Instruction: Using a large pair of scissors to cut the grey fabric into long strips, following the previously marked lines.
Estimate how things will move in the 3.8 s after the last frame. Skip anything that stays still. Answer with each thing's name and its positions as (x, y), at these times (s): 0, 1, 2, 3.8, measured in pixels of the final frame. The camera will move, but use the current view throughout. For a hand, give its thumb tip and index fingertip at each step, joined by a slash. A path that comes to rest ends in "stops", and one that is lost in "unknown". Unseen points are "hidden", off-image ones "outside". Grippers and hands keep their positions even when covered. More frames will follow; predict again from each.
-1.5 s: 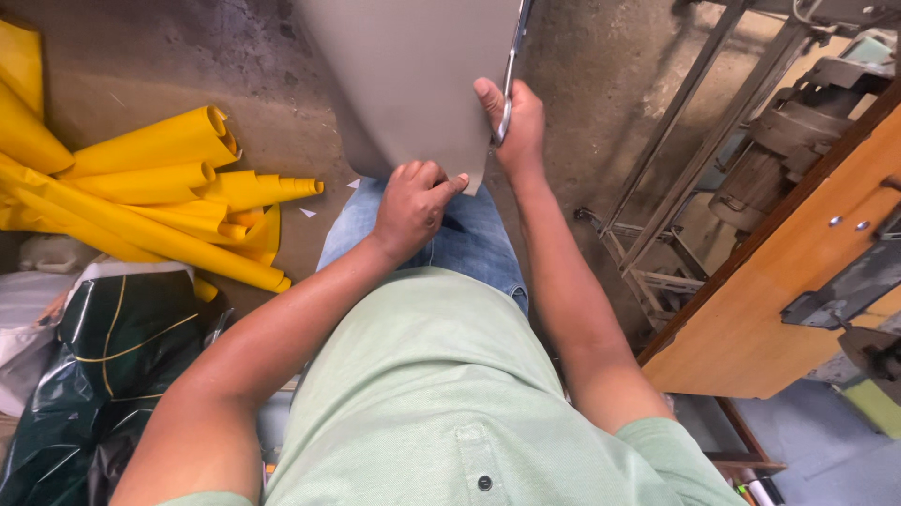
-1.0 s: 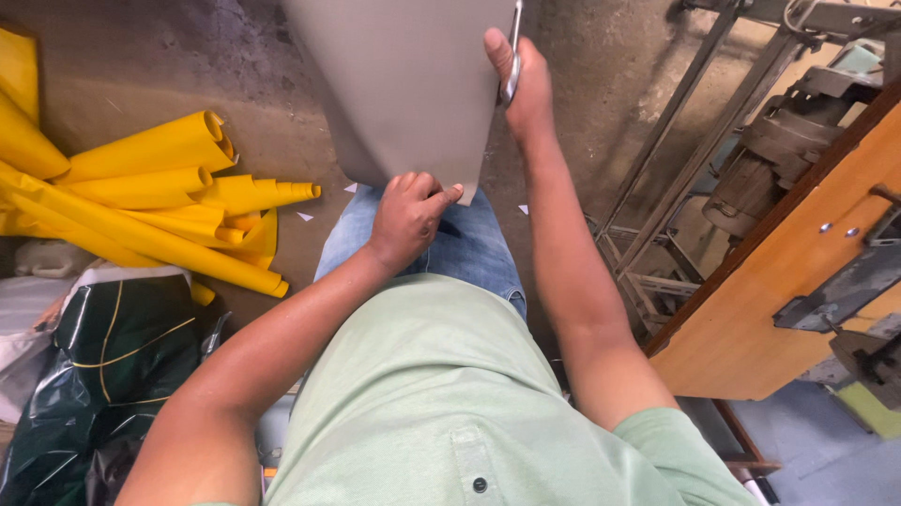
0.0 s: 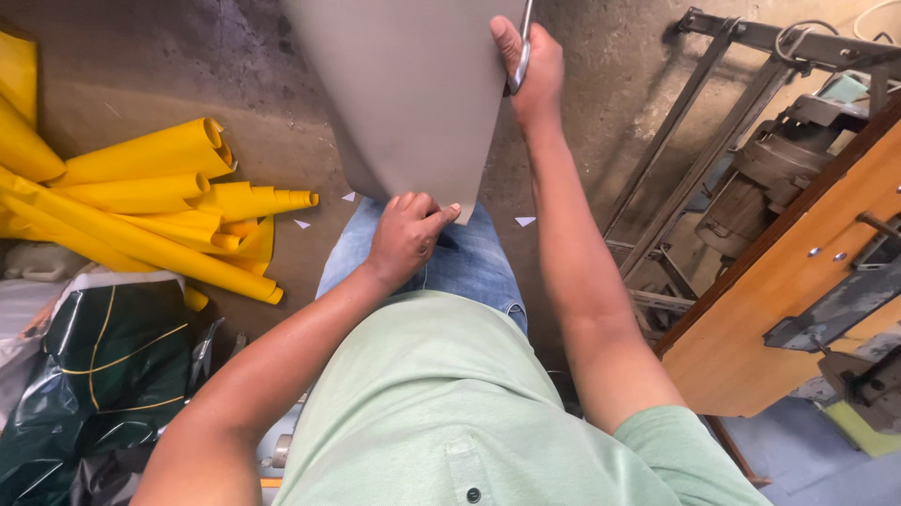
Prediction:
large metal scissors: (525, 31) outside outside outside
large grey fabric sheet: (408, 96) (405, 73) (404, 64) (390, 4)
left hand: (441, 223)/(460, 217) (435, 227)/(457, 219) (431, 233)/(454, 224) (428, 211)/(448, 199)
right hand: (496, 26)/(517, 65) outside outside outside

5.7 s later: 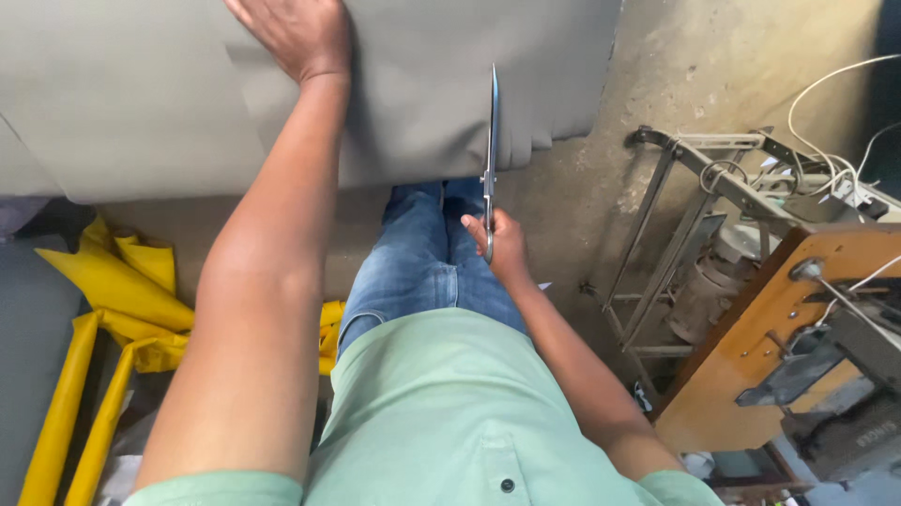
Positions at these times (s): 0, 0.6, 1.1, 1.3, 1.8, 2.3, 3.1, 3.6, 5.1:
large metal scissors: (490, 169) (489, 140) (492, 110) (494, 110) (496, 83) (494, 83) (496, 31) outside outside
right hand: (467, 226)/(485, 242) (463, 202)/(482, 219) (465, 176)/(484, 193) (467, 175)/(488, 194) (466, 152)/(488, 169) (467, 150)/(488, 168) (465, 98)/(491, 122) (464, 55)/(495, 83) outside

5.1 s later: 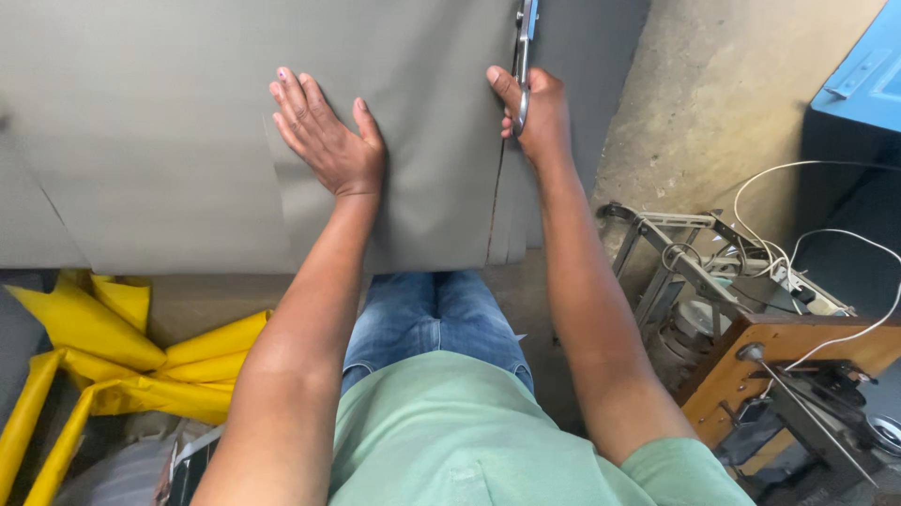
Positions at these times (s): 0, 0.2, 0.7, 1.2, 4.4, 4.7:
large metal scissors: (525, 42) (533, 18) outside outside hidden hidden
right hand: (491, 76)/(526, 105) (500, 19)/(537, 58) (499, 2)/(537, 40) outside unknown

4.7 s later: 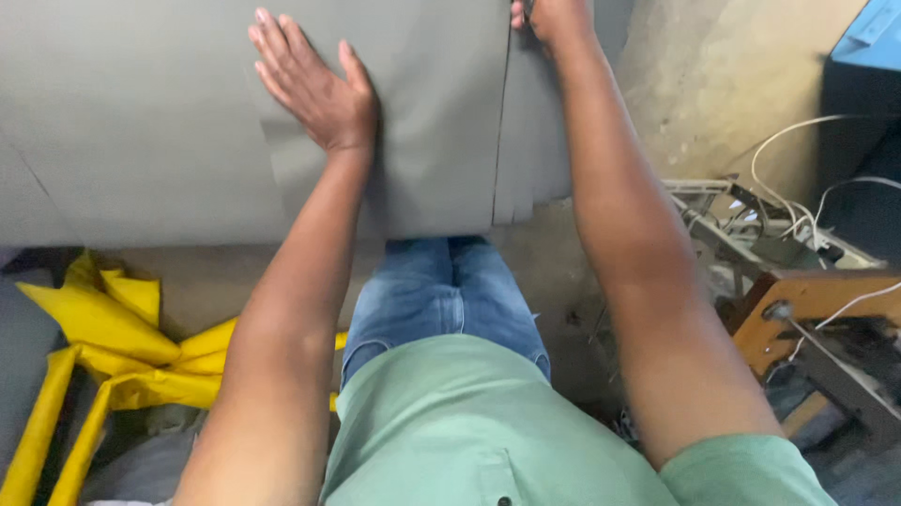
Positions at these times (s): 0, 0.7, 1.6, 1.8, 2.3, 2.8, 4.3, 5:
large metal scissors: hidden (552, 250) (525, 258) (515, 243) (510, 240) (510, 236) (518, 162) (526, 133)
narrow grey fabric strip: (517, 126) (517, 126) (504, 178) (501, 183) (497, 187) (497, 183) (497, 162) (503, 146)
left hand: (343, 52)/(284, 30) (514, 256)/(496, 239) (522, 264)/(521, 266) (515, 259)/(518, 260) (509, 257)/(513, 260) (506, 252)/(508, 258) (500, 237)/(490, 236) (504, 242)/(492, 231)
right hand: (538, 25)/(512, 14) (539, 312)/(543, 314) (519, 318)/(523, 317) (500, 296)/(504, 297) (492, 290)/(502, 297) (490, 288)/(503, 299) (491, 206)/(507, 220) (499, 173)/(520, 189)

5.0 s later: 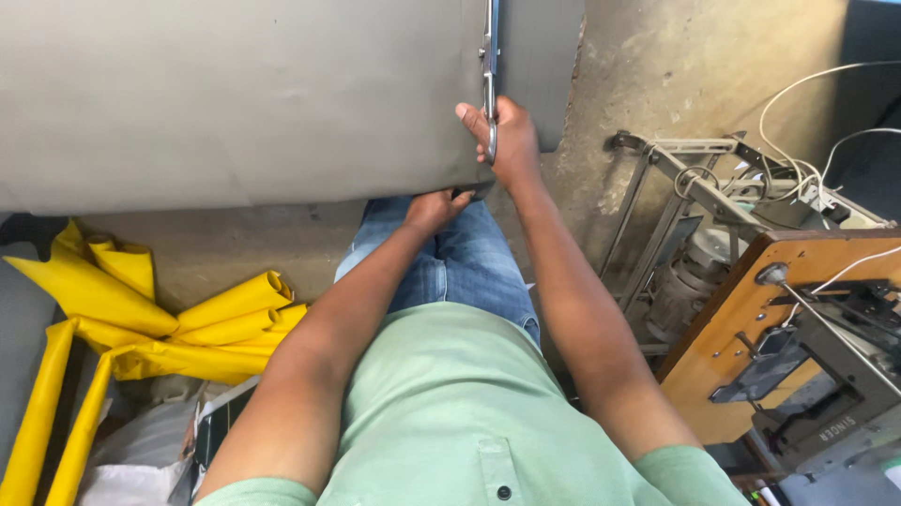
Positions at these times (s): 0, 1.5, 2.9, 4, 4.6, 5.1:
large metal scissors: (490, 63) outside outside outside outside outside
narrow grey fabric strip: (474, 87) outside stops
left hand: (479, 197)/(468, 186) (495, 178)/(487, 121) (488, 197)/(488, 131) (496, 196)/(491, 133) stops
right hand: (460, 112)/(486, 131) (459, 57)/(477, 79) outside outside outside outside

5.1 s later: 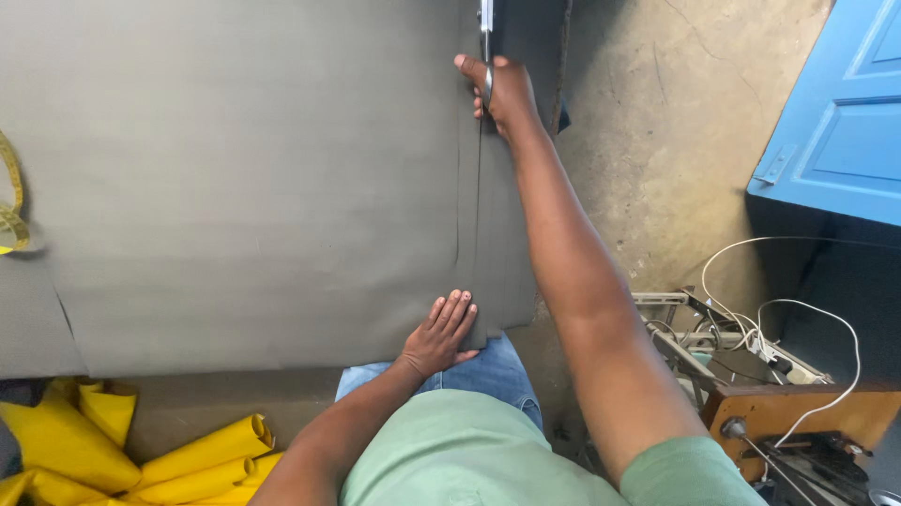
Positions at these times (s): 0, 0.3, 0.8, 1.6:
large metal scissors: (487, 35) (493, 18) (493, 7) outside
right hand: (457, 58)/(477, 79) (459, 11)/(470, 33) outside/(476, 5) outside

